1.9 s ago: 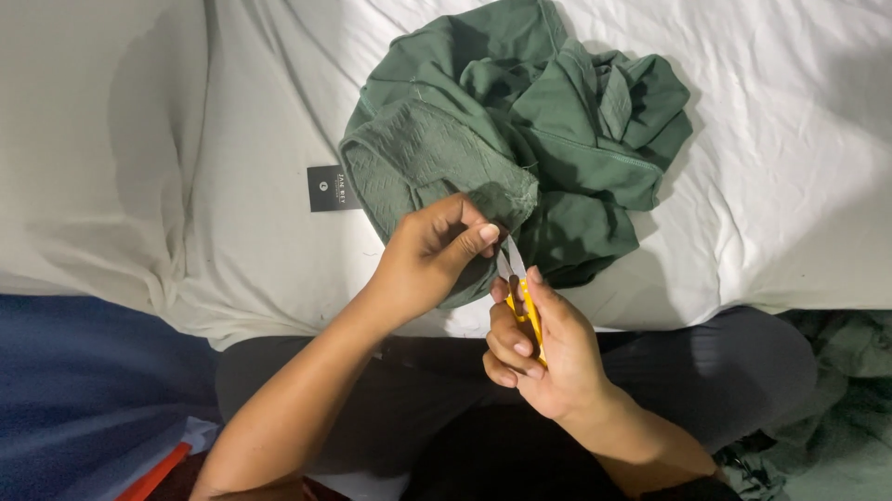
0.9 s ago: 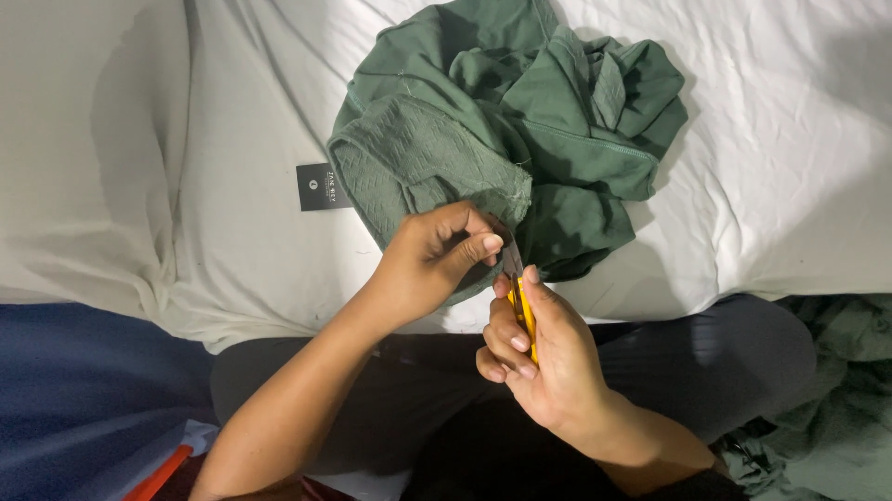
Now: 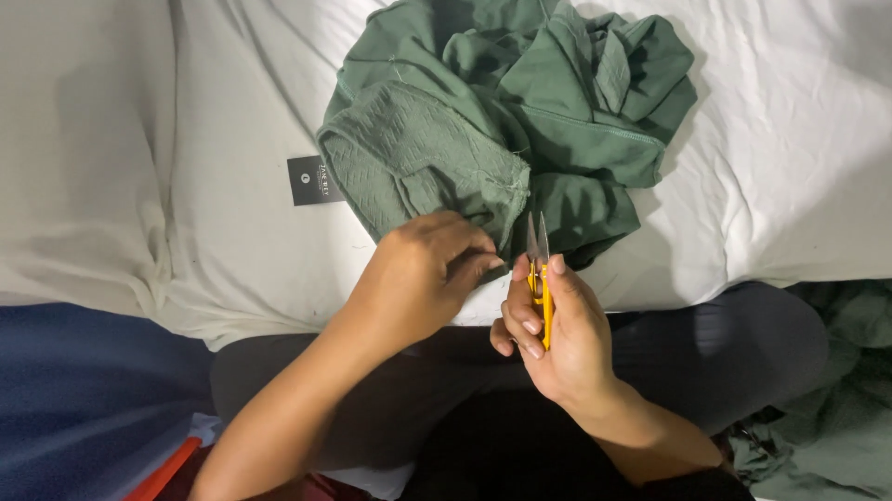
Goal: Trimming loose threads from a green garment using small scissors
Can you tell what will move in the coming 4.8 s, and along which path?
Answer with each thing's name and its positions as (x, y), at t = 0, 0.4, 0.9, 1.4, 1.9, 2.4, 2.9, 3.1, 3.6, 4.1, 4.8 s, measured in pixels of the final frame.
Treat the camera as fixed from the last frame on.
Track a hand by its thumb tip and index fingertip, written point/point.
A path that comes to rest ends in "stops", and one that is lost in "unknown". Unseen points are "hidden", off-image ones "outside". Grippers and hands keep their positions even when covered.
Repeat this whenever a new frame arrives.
yellow thread snips: (541, 276) (533, 300) (507, 302) (508, 293) (508, 287) (507, 291) (513, 297) (564, 287) (562, 206) (577, 220) (597, 210)
left hand: (496, 257)/(491, 252) (476, 233)/(470, 248) (486, 242)/(476, 255) (483, 251)/(481, 259) (481, 255)/(480, 266) (481, 259)/(481, 266) (474, 262)/(473, 264) (472, 294)/(471, 301) (507, 256)/(477, 234) (495, 229)/(499, 198) (455, 218)/(471, 172)
right hand: (560, 265)/(513, 279) (548, 286)/(499, 299) (521, 279)/(477, 308) (523, 264)/(477, 296) (521, 266)/(481, 295) (517, 273)/(485, 302) (524, 278)/(489, 304) (589, 275)/(530, 281) (512, 212)/(531, 198) (544, 201)/(542, 215) (560, 201)/(567, 183)

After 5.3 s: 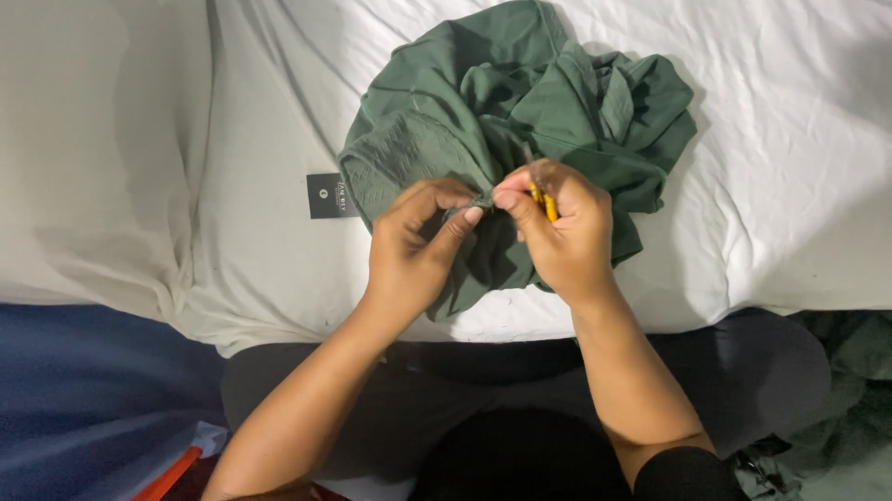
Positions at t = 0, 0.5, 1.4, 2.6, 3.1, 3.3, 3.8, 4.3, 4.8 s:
yellow thread snips: (541, 195) (528, 207) (466, 263) (438, 264) (440, 268) (437, 265) (442, 269) (445, 263) (576, 232)
green garment: (519, 150) (515, 149) (511, 153) (503, 158) stops
left hand: (478, 209)/(475, 205) (491, 214)/(487, 188) (418, 196)/(418, 194) (389, 214)/(396, 219) (398, 211)/(404, 216) (398, 213)/(406, 218) (401, 215)/(407, 221) (405, 218)/(410, 225) (486, 426)/(442, 375)
right hand: (497, 189)/(501, 192) (483, 194)/(488, 197) (477, 242)/(426, 263) (441, 242)/(411, 263) (446, 250)/(412, 273) (446, 246)/(412, 270) (446, 249)/(419, 270) (453, 245)/(420, 269) (600, 233)/(551, 229)

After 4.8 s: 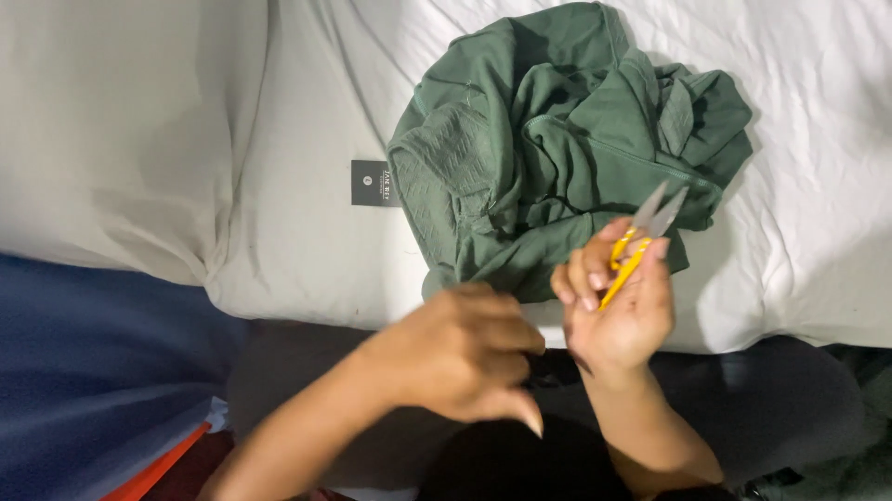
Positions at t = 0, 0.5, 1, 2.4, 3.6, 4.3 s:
yellow thread snips: (636, 242) (561, 237) (592, 222) (508, 262) (588, 229) (547, 231)
left hand: (543, 433)/(490, 376) (489, 209)/(476, 168) (489, 204)/(488, 174) (475, 194)/(477, 197) (468, 214)/(468, 230) (499, 217)/(500, 208)
right hand: (662, 245)/(609, 237) (521, 245)/(522, 222) (565, 210)/(558, 213) (521, 248)/(477, 265) (609, 220)/(561, 220) (510, 206)/(512, 199)

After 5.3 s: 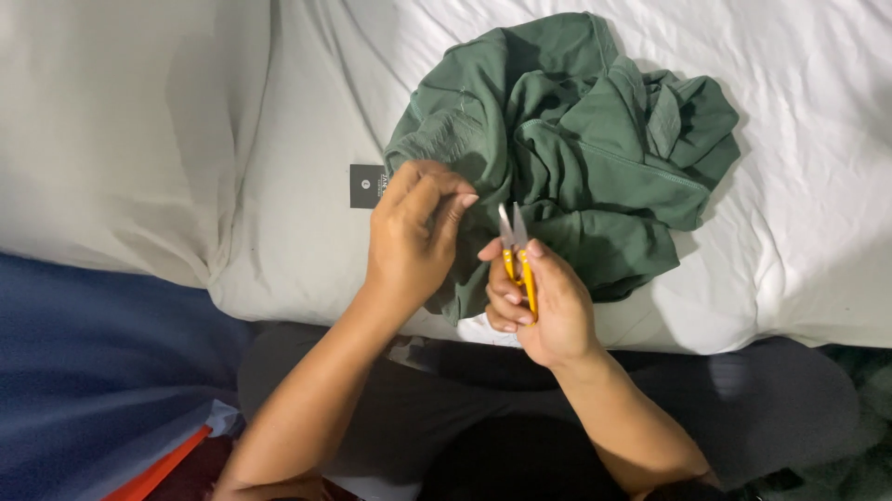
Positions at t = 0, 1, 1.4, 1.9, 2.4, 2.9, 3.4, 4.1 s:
yellow thread snips: (519, 259) (513, 245) (606, 218) (542, 219) (573, 209) (585, 219) (575, 232) (582, 231)
left hand: (472, 190)/(472, 192) (469, 202)/(470, 209) (504, 242)/(468, 214) (485, 218)/(482, 243) (502, 232)/(499, 217) (511, 235)/(507, 222) (506, 222)/(505, 219) (509, 226)/(500, 230)
right hand: (534, 245)/(482, 248) (522, 225)/(492, 247) (572, 211)/(563, 211) (503, 226)/(508, 217) (535, 212)/(535, 202) (536, 221)/(548, 208) (526, 224)/(538, 214) (528, 222)/(544, 215)

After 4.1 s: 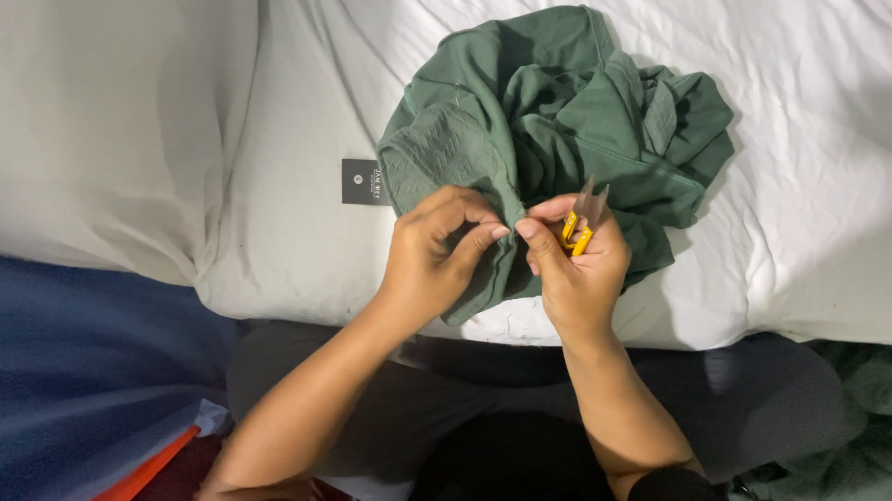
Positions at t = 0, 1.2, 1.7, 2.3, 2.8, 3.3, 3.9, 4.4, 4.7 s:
yellow thread snips: (578, 228) (521, 291) (524, 285) (595, 233) (585, 225) (556, 219) (556, 229) (648, 306) (536, 274)
left hand: (506, 223)/(497, 228) (492, 222)/(492, 235) (497, 226)/(495, 240) (539, 255)/(501, 197) (487, 206)/(491, 212) (488, 210)/(488, 209) (490, 210)/(499, 192) (483, 205)/(495, 194) (483, 205)/(488, 183)
right hand: (524, 219)/(540, 211) (540, 271)/(490, 293) (532, 259)/(509, 284) (557, 233)/(553, 209) (548, 211)/(540, 212) (519, 210)/(519, 213) (524, 216)/(520, 218) (616, 308)/(590, 333) (488, 270)/(503, 245)

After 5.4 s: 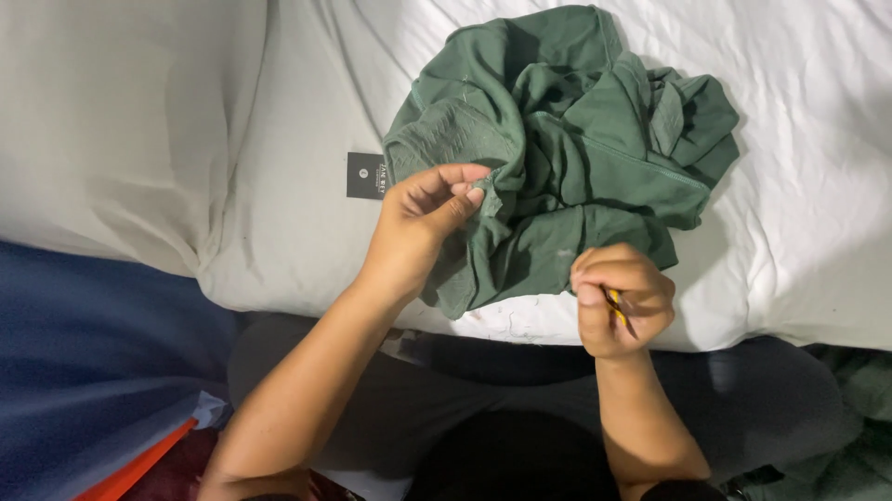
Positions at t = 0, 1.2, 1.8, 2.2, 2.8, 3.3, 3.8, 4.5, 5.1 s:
yellow thread snips: (616, 306) (574, 224) (507, 277) (498, 280) (498, 269) stops
left hand: (481, 192)/(483, 175) (519, 230)/(499, 197) (485, 207)/(484, 213) (478, 206)/(476, 217) stops
right hand: (574, 284)/(579, 283) (593, 218)/(538, 214) (523, 262)/(479, 280) (513, 265)/(473, 283) (510, 252)/(478, 270) (511, 248)/(479, 269) (507, 252)/(480, 275) (513, 254)/(482, 275) (513, 255)/(480, 276)

